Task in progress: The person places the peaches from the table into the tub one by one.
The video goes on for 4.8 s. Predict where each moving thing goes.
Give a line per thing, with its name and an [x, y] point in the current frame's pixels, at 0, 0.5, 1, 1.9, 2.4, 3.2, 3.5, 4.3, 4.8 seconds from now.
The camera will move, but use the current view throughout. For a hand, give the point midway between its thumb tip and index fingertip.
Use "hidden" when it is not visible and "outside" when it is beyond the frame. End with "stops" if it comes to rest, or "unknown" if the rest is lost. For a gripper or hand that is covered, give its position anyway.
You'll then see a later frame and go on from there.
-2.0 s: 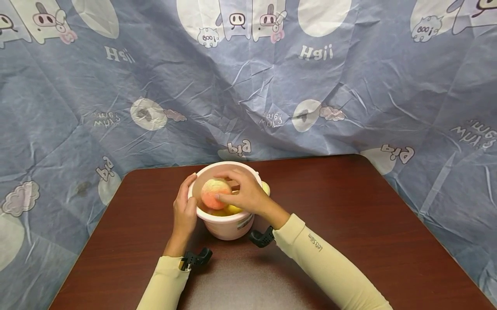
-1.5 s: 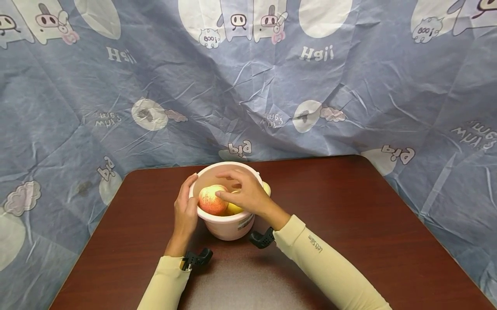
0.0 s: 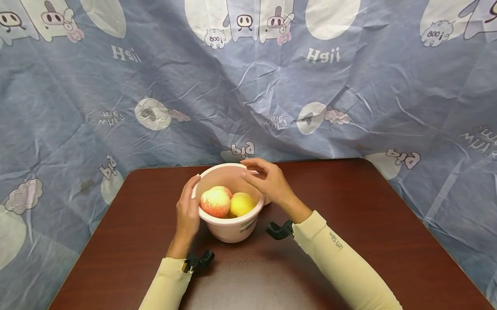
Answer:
right hand: [247, 169] [255, 167] [262, 166] [265, 169] [266, 169] [269, 170] [269, 175] [268, 183] [267, 186]

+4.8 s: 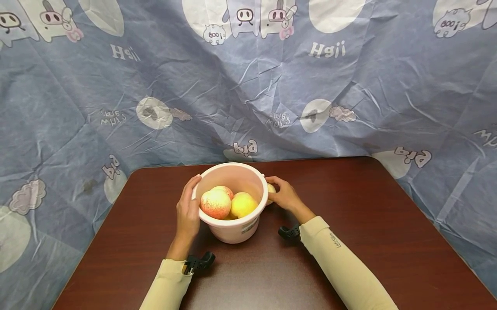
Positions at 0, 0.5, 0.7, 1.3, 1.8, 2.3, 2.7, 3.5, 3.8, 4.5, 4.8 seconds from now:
pale yellow peach: [270, 193] [270, 193] [270, 193] [271, 192] [272, 190] [273, 184] [274, 179] [274, 169] [274, 167] [273, 163] [272, 161]
right hand: [269, 187] [268, 188] [269, 188] [270, 188] [274, 185] [277, 179] [278, 174] [279, 164] [279, 162] [280, 157] [280, 155]

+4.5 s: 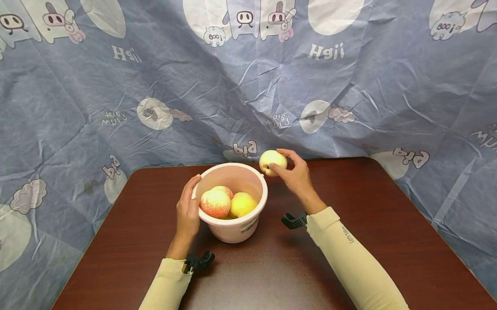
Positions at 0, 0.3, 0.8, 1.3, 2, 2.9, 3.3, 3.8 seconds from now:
pale yellow peach: [273, 163] [271, 161] [267, 160] [260, 158] [248, 161] [237, 168] [237, 170] [238, 172]
right hand: [279, 157] [279, 156] [274, 154] [268, 153] [255, 156] [242, 164] stops

